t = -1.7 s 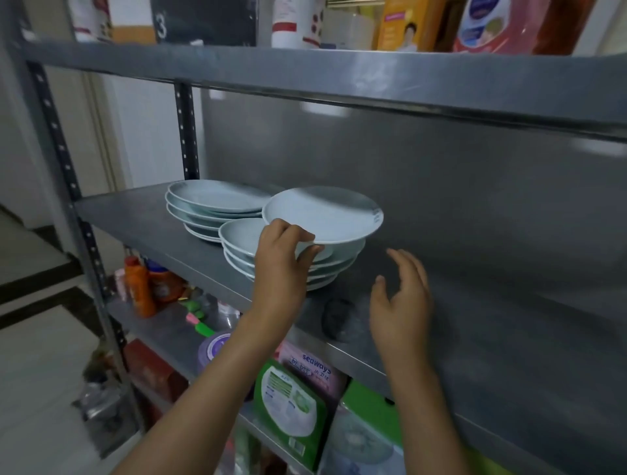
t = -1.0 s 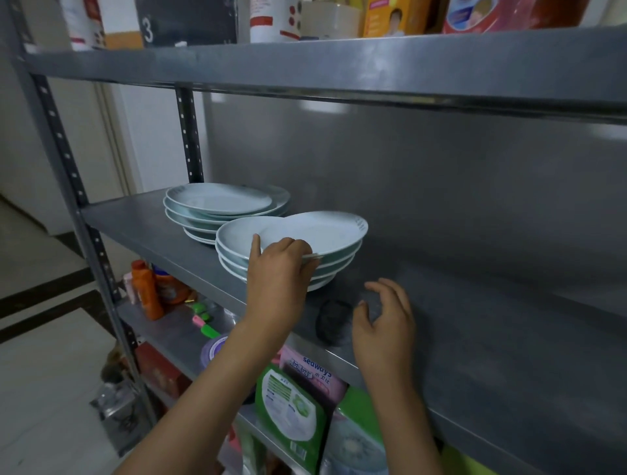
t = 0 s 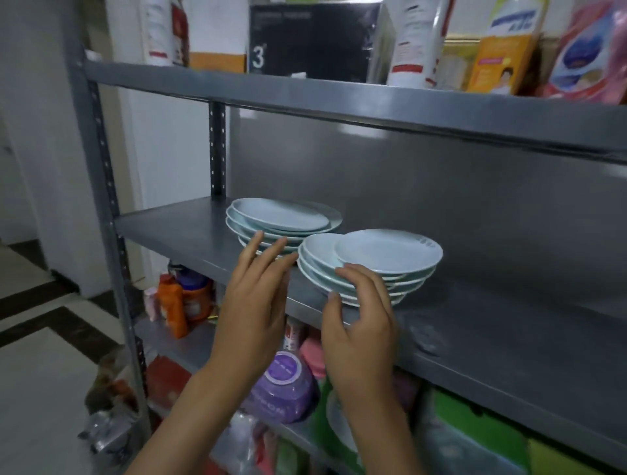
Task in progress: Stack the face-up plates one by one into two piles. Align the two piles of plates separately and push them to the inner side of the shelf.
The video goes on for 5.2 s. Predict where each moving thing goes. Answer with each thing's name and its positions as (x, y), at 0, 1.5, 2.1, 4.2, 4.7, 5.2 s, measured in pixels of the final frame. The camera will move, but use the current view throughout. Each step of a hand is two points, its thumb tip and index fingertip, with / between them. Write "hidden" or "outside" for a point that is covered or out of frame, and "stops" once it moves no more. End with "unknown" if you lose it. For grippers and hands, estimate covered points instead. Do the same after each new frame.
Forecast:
pile of large pale blue plates: (282, 224) (274, 226) (246, 227) (232, 223) (238, 225) (230, 223)
left hand: (286, 273)/(299, 254) (241, 231)/(247, 226) (211, 234)/(215, 229) (181, 202)/(205, 212) (183, 171)/(206, 184) (196, 185)/(213, 185)
right hand: (337, 296)/(336, 270) (260, 264)/(272, 249) (239, 271)/(245, 257) (259, 242)/(260, 242) unknown

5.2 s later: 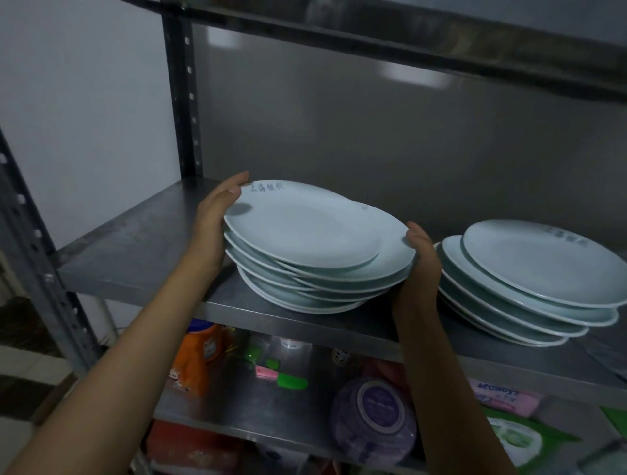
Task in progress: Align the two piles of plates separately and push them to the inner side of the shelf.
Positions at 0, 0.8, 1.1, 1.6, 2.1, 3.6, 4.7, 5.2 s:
small pale blue plate: (547, 262) (547, 262) (547, 262) (547, 262) (547, 262) (547, 262) (566, 280) (563, 285)
pile of large pale blue plates: (315, 247) (325, 251) (316, 250) (315, 250) (312, 256) (304, 256) stops
pile of small pale blue plates: (524, 291) (524, 291) (524, 291) (524, 291) (524, 291) (524, 291) (522, 306) (520, 307)
left hand: (242, 188)/(251, 180) (258, 205)/(276, 205) (248, 189)/(263, 195) (251, 199)/(262, 209) (256, 198)/(274, 216) (490, 283)/(476, 250) (463, 267)/(470, 267) (453, 258)/(458, 263)
right hand: (403, 232)/(405, 219) (399, 235)/(386, 227) (394, 228)/(384, 227) (387, 235)/(382, 227) (381, 242)/(374, 230) outside outside/(573, 308) outside/(570, 327)

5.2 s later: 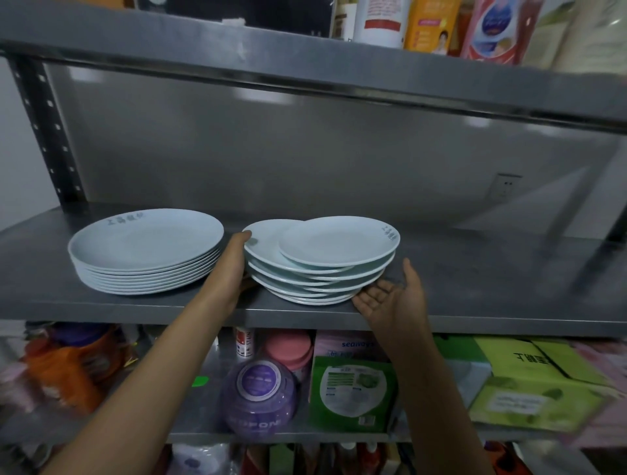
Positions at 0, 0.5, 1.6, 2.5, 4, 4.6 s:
small pale blue plate: (339, 241) (339, 241) (325, 244) (315, 250) stops
left hand: (252, 232)/(264, 237) (246, 217)/(264, 231) (252, 235)/(267, 220) (262, 227)/(274, 220) (274, 251)/(274, 229) (263, 235)/(266, 224)
right hand: (397, 257)/(366, 275) (409, 223)/(392, 231) (374, 231)/(365, 231) (361, 240)/(351, 232) (358, 256)/(358, 237) (353, 254)/(357, 239)

